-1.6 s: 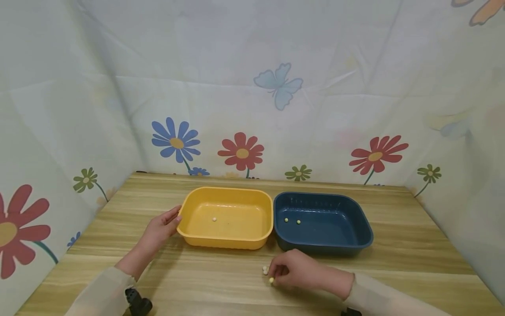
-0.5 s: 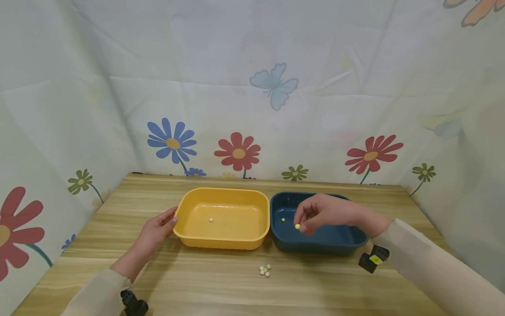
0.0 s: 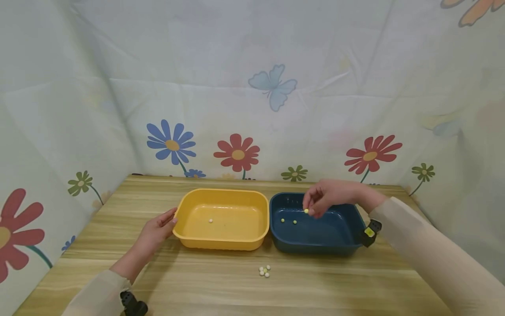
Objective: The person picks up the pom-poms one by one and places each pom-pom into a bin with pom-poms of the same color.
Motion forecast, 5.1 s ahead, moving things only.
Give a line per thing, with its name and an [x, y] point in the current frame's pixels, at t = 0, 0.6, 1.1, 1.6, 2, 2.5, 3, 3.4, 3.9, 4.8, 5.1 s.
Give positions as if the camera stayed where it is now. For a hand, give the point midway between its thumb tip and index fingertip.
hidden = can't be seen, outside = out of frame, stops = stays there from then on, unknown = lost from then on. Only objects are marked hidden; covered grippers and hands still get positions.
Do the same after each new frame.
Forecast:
yellow pom-pom: [306, 211] [307, 207] [305, 212] [305, 221] stops
right hand: [301, 211] [302, 207] [300, 212] [300, 220] [301, 221] [301, 222] [301, 222] [302, 222] [303, 219] [303, 205] [293, 212]

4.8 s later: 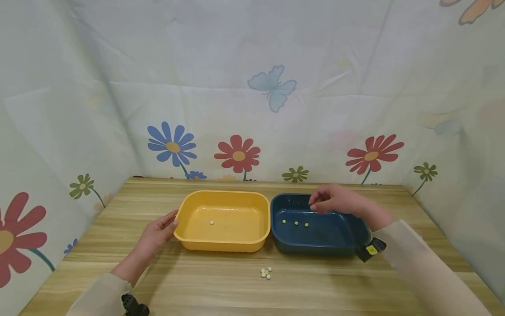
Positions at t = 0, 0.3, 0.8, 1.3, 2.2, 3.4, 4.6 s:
white pom-pom: [268, 276] [268, 276] [268, 276] [268, 276] [268, 276] [268, 275] [242, 211]
right hand: [304, 206] [294, 213] [281, 234] [274, 253] [267, 272] [264, 272] [239, 212]

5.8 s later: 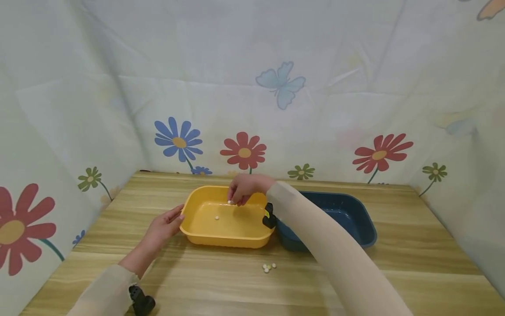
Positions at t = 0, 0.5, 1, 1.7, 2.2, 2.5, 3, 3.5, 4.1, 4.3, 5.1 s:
white pom-pom: [229, 202] [226, 207] [225, 213] [226, 217] stops
right hand: [226, 203] [223, 207] [222, 213] [223, 217] [223, 213] [223, 201] [232, 185] [257, 205] [273, 248] [274, 254] [272, 264]

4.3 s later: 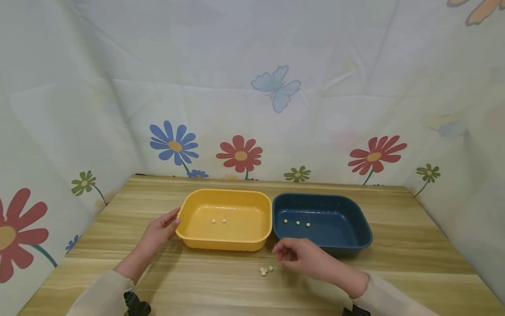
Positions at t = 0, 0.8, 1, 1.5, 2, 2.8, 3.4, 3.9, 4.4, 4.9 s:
white pom-pom: [271, 268] [271, 268] [271, 268] [270, 268] [271, 271] [269, 259] [258, 227] [248, 208] [238, 198] [230, 199]
right hand: [271, 257] [269, 267] [268, 267] [267, 268] [269, 269] [267, 258] [255, 228] [244, 209] [235, 200] [228, 200]

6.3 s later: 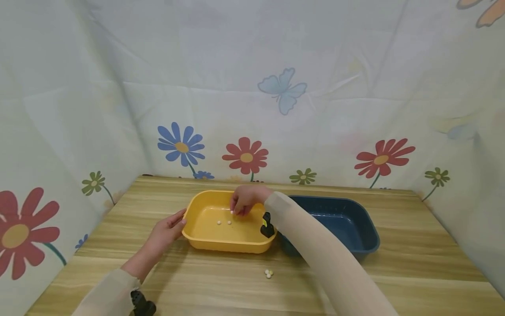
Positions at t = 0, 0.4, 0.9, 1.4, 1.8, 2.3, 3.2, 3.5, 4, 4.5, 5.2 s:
white pom-pom: [232, 212] [237, 219] [238, 222] stops
right hand: [228, 212] [233, 219] [234, 222] [233, 215] [230, 198] [247, 209] [268, 253] [271, 264] [270, 269] stops

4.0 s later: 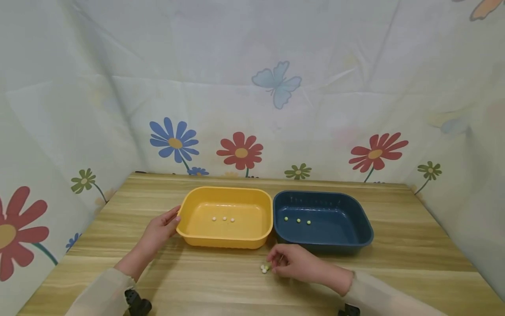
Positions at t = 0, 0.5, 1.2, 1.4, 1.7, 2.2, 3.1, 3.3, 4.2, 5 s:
yellow pom-pom: [267, 267] [267, 267] [267, 265] [268, 267] [268, 267] [269, 270] [272, 265] [271, 266] [279, 245] [301, 201]
white pom-pom: [264, 270] [264, 270] [263, 268] [264, 268] [264, 269] [266, 273] hidden hidden [275, 266] [275, 266]
right hand: [265, 264] [264, 266] [263, 266] [263, 267] [264, 268] [266, 270] [265, 265] [265, 267] [274, 246] [294, 203]

